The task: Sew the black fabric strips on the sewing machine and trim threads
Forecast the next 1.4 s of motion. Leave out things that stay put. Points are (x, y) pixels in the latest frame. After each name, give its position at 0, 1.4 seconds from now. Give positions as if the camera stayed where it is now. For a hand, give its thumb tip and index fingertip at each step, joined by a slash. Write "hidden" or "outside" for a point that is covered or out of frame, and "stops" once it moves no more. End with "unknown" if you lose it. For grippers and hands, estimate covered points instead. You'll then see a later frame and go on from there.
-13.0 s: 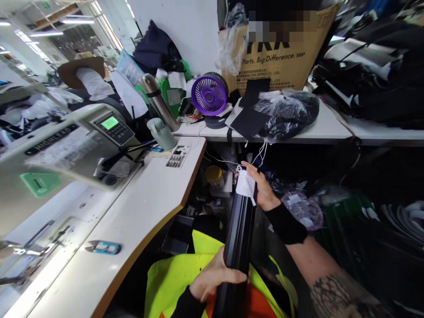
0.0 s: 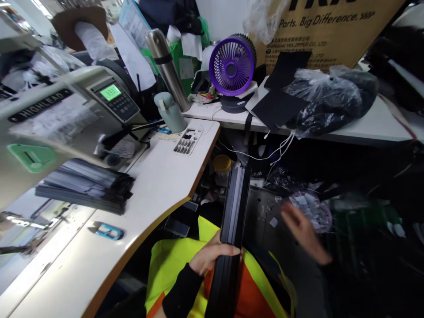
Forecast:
bundle of narrow black zipper strips: (230, 243) (185, 296)
left hand: (237, 251)/(238, 240) (171, 313)/(179, 280)
right hand: (284, 211)/(283, 206) (212, 316)/(211, 281)

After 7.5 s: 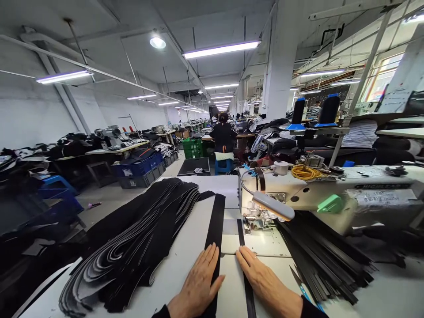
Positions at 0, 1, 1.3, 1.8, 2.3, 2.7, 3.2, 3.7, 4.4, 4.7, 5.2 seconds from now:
wide black fabric strip: (214, 243) (229, 282) (242, 285) (236, 288) (233, 280) (231, 280) (231, 276) (243, 278) stops
single narrow black zipper strip: (246, 276) (256, 293) (258, 295) (258, 296) (257, 285) (256, 283) (257, 275) (259, 284) (262, 289) stops
left hand: (219, 276)/(220, 251) (232, 233)/(231, 223) (255, 256)/(249, 247) (251, 243)/(248, 233) (255, 255)/(246, 230) (251, 242)/(246, 228) (248, 250)/(245, 230) (245, 236)/(248, 229) (248, 241)/(251, 232) stops
right hand: (253, 265)/(236, 253) (248, 293)/(247, 259) (248, 293)/(249, 260) (252, 287)/(250, 259) (251, 272)/(250, 256) (253, 270)/(250, 252) (257, 271)/(251, 250) (255, 271)/(251, 252) (258, 278)/(253, 256) stops

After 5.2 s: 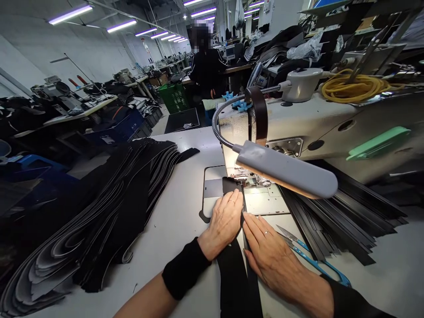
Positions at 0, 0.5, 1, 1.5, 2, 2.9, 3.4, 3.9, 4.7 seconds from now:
wide black fabric strip: (231, 249) (231, 248) (230, 247) (238, 247) (239, 243) (238, 229) (235, 205) (233, 193) (233, 191)
single narrow black zipper strip: (250, 258) (250, 257) (253, 260) (259, 277) (259, 268) (255, 240) hidden hidden hidden
left hand: (236, 206)/(242, 193) (237, 205)/(242, 193) (242, 203)/(243, 192) (233, 233)/(248, 213) (249, 242)/(257, 232) (249, 239)/(255, 229) (246, 237)/(254, 225) (244, 236)/(253, 221) (243, 234)/(252, 226)
right hand: (247, 248)/(241, 223) (248, 248)/(240, 222) (249, 241)/(240, 220) (255, 247)/(242, 233) (262, 260)/(250, 236) (263, 257)/(250, 237) (274, 259)/(250, 238) (257, 256)/(249, 237) (259, 257)/(248, 238)

